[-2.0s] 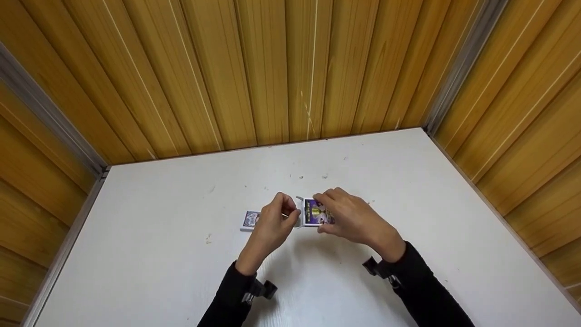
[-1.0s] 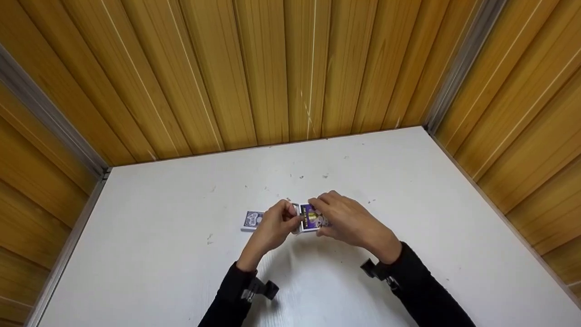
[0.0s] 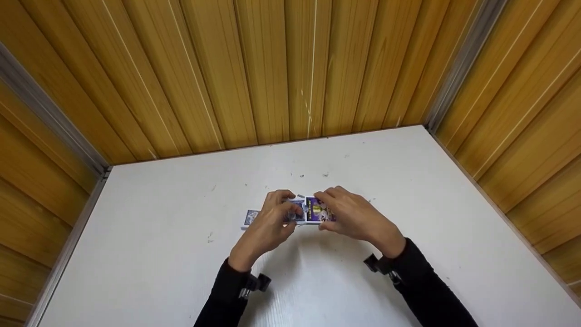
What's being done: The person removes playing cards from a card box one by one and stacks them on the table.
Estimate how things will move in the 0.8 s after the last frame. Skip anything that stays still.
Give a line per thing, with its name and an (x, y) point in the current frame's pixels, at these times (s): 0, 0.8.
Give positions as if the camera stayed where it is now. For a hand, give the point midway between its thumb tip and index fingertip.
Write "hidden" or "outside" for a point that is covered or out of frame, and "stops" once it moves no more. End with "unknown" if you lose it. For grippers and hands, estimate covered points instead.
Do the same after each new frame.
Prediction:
left hand: (302, 224) (287, 219)

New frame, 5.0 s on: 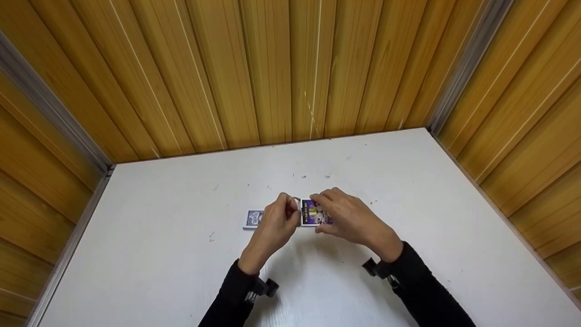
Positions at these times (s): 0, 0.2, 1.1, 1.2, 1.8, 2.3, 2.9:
left hand: (301, 215) (301, 215) (298, 218) (296, 216) (293, 211) (302, 223) (290, 219)

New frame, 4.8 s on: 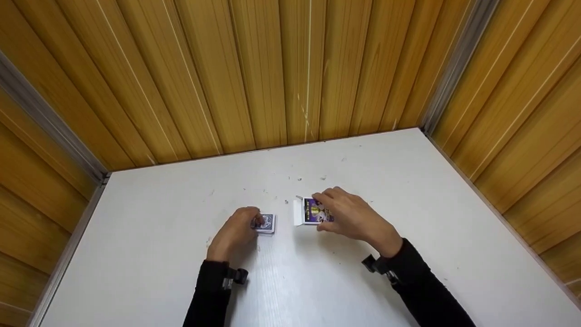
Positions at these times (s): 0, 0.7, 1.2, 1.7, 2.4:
left hand: (260, 231) (257, 232) (256, 233) (259, 234) (292, 211)

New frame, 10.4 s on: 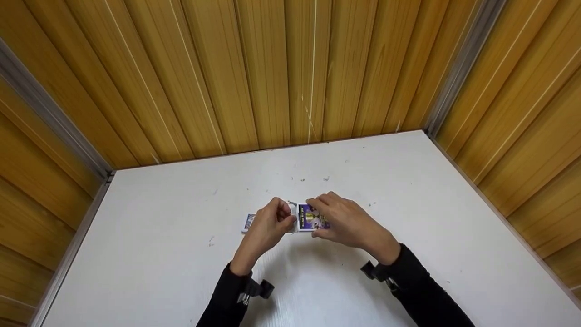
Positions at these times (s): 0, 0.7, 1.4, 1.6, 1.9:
left hand: (297, 219) (298, 225) (296, 224) (290, 220) (284, 215)

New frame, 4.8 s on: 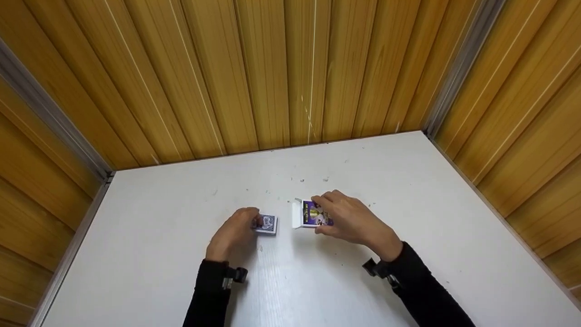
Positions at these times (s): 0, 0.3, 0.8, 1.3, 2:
left hand: (257, 233) (257, 233) (257, 232) (259, 234) (291, 214)

